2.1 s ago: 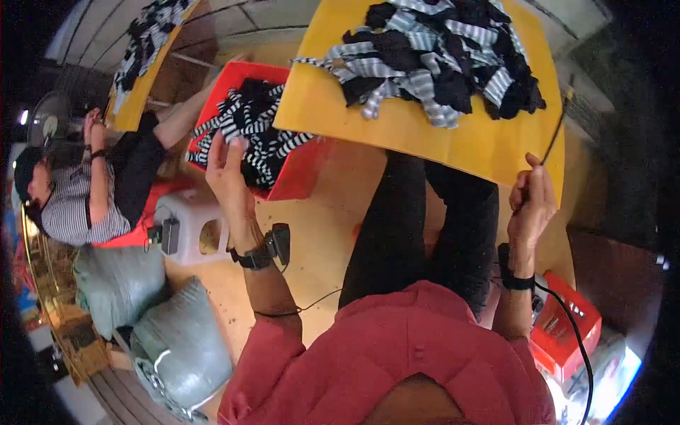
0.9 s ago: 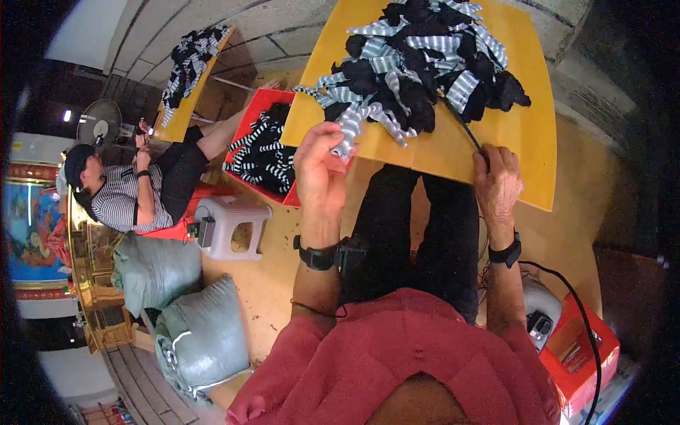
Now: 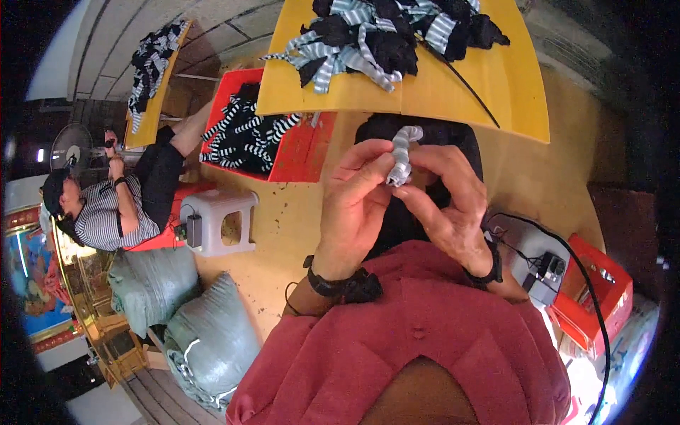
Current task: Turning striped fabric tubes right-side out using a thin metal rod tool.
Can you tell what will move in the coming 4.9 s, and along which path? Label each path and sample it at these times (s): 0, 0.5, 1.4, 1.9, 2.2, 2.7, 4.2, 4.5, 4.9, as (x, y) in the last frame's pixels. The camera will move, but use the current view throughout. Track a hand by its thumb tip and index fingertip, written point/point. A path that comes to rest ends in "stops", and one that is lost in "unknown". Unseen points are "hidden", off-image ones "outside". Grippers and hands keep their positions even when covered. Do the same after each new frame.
black-and-white striped fabric tube: (403, 152) (412, 219) (410, 228) (405, 220) (398, 210) (397, 216) (415, 211) (415, 210) (408, 227)
left hand: (379, 159)/(382, 143) (409, 234)/(412, 220) (404, 243)/(407, 239) (398, 229)/(397, 216) (395, 228)/(389, 215) (393, 224)/(394, 218) (411, 235)/(409, 228) (406, 239)/(407, 229) (400, 220)/(404, 209)
right hand: (404, 191)/(418, 159) (424, 238)/(427, 221) (415, 240)/(414, 233) (416, 219)/(415, 218) (406, 219)/(410, 216) (410, 226)/(413, 221) (420, 229)/(420, 224) (416, 241)/(417, 235) (416, 237)/(417, 239)

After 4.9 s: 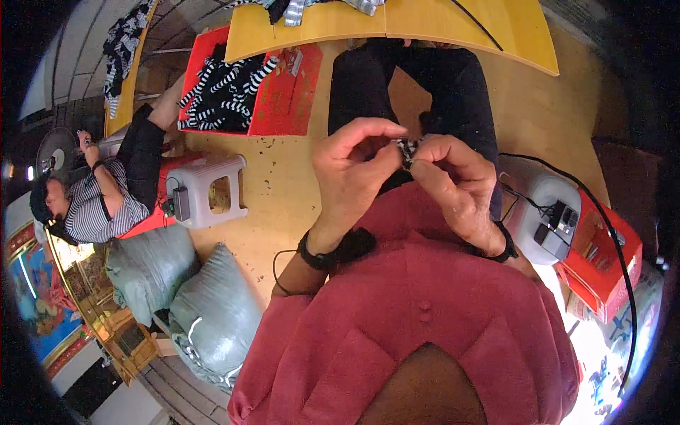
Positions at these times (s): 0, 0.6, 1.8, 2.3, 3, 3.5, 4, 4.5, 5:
black-and-white striped fabric tube: (407, 151) (410, 138) (414, 134) (430, 125) (407, 130) (418, 126) (427, 124) (415, 135) (422, 137)
left hand: (396, 145)/(400, 130) (401, 147)/(383, 123) (399, 148)/(391, 130) (412, 149)/(407, 133) (390, 138)/(376, 122) (404, 142)/(380, 121) (397, 139)/(377, 109) (404, 158)/(397, 123) (414, 149)/(410, 132)
right hand: (419, 163)/(421, 165) (425, 151)/(429, 149) (428, 149)/(427, 144) (447, 147)/(441, 137) (428, 149)/(428, 143) (434, 145)/(432, 138) (431, 141)/(431, 133) (439, 140)/(437, 132) (443, 139)/(438, 137)

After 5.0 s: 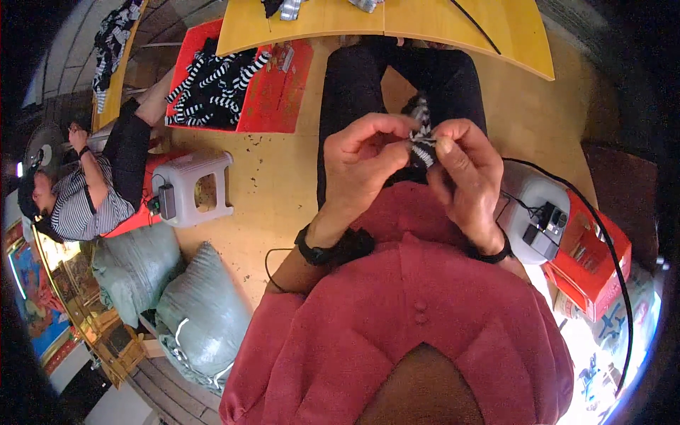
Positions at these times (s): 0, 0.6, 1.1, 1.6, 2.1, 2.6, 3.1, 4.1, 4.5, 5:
black-and-white striped fabric tube: (421, 136) (416, 148) (411, 151) (419, 150) (416, 146) (418, 143) (415, 139) (429, 154) (425, 155) (416, 154)
left hand: (412, 147)/(409, 130) (401, 162)/(399, 145) (397, 139)/(392, 124) (404, 150)/(400, 137) (385, 140)/(380, 126) (402, 146)/(398, 128) (396, 132)/(392, 121) (412, 163)/(410, 147) (393, 145)/(389, 133) (403, 130)/(389, 116)
right hand: (443, 138)/(438, 136) (438, 132)/(433, 130) (434, 153)/(429, 154) (434, 138)/(435, 137) (424, 120)/(421, 119) (440, 126)/(434, 128) (429, 120)/(427, 121) (451, 134)/(453, 130) (437, 147)/(436, 136) (441, 159)/(444, 148)

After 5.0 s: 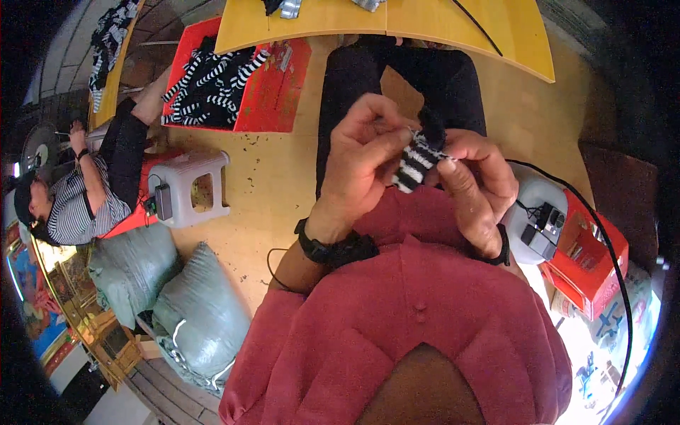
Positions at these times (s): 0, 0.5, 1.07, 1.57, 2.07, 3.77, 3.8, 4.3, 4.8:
black-and-white striped fabric tube: (420, 157) (436, 162) (426, 162) (432, 149) (425, 148) (404, 165) (406, 164) (417, 171) (388, 177)
left hand: (406, 133)/(393, 118) (414, 154)/(406, 134) (405, 148)/(403, 136) (410, 140)/(409, 134) (399, 133)/(402, 124) (387, 147)/(380, 129) (389, 146)/(381, 128) (394, 151)/(388, 131) (374, 149)/(377, 136)
right hand: (444, 162)/(447, 151) (453, 148)/(452, 141) (438, 144)/(439, 144) (447, 121)/(445, 119) (436, 125)/(434, 123) (429, 170)/(434, 156) (431, 169)/(436, 156) (442, 160)/(449, 151) (427, 170)/(432, 155)

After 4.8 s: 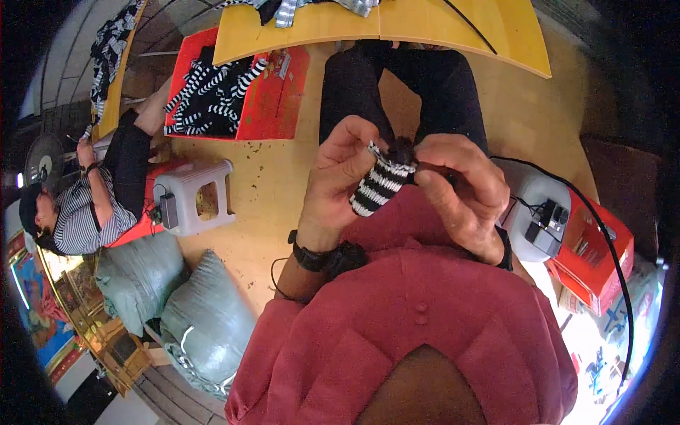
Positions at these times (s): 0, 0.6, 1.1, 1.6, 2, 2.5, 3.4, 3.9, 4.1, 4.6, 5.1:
black-and-white striped fabric tube: (384, 181) (401, 176) (396, 210) (414, 173) (431, 125) (432, 119) (416, 124) (416, 136) (409, 125) (423, 100) (355, 94)
left hand: (368, 155)/(372, 141) (385, 149)/(382, 135) (394, 175)/(395, 158) (380, 143)/(390, 133) (386, 124)/(388, 109) (418, 135)/(421, 108) (412, 133)/(404, 102) (410, 145)/(419, 125) (403, 133)/(413, 117) (390, 103)/(411, 90) (316, 66)/(339, 66)
right hand: (422, 173)/(426, 157) (431, 167)/(438, 155) (419, 175)/(422, 167) (425, 148)/(424, 143) (436, 128)/(430, 115) (433, 137)/(426, 130) (441, 135)/(442, 128) (429, 160)/(431, 155) (421, 156)/(423, 148) (440, 119)/(442, 117) (451, 53)/(452, 45)

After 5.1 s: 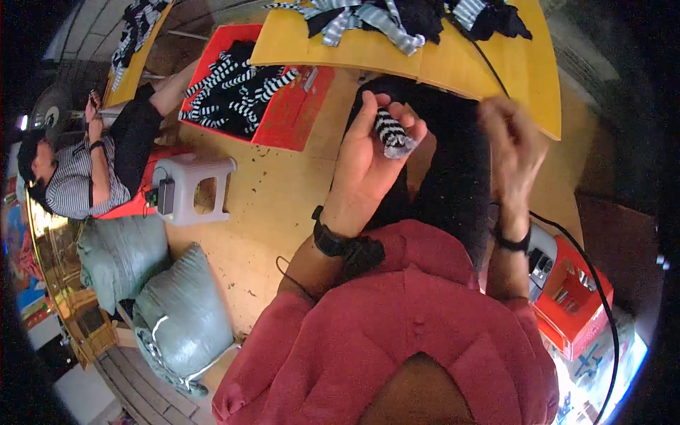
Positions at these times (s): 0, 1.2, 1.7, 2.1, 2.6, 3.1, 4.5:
thin dark metal rod: (487, 62) (419, 168) (418, 179) (416, 180) (431, 212) (429, 193) (424, 182)
black-and-white striped fabric tube: (391, 132) (360, 117) (359, 146) (352, 149) (392, 165) (390, 158) (406, 144)
left hand: (362, 96)/(382, 102) (329, 78)/(344, 76) (340, 89)/(363, 115) (358, 103)/(367, 120) (403, 160)/(396, 174) (373, 134)/(388, 172) (471, 209)/(454, 215)
right hand: (483, 113)/(485, 105) (453, 215)/(449, 202) (449, 227)/(447, 214) (444, 229)/(442, 220) (438, 243)/(437, 232) (441, 241)/(443, 230) (439, 231)/(435, 227)

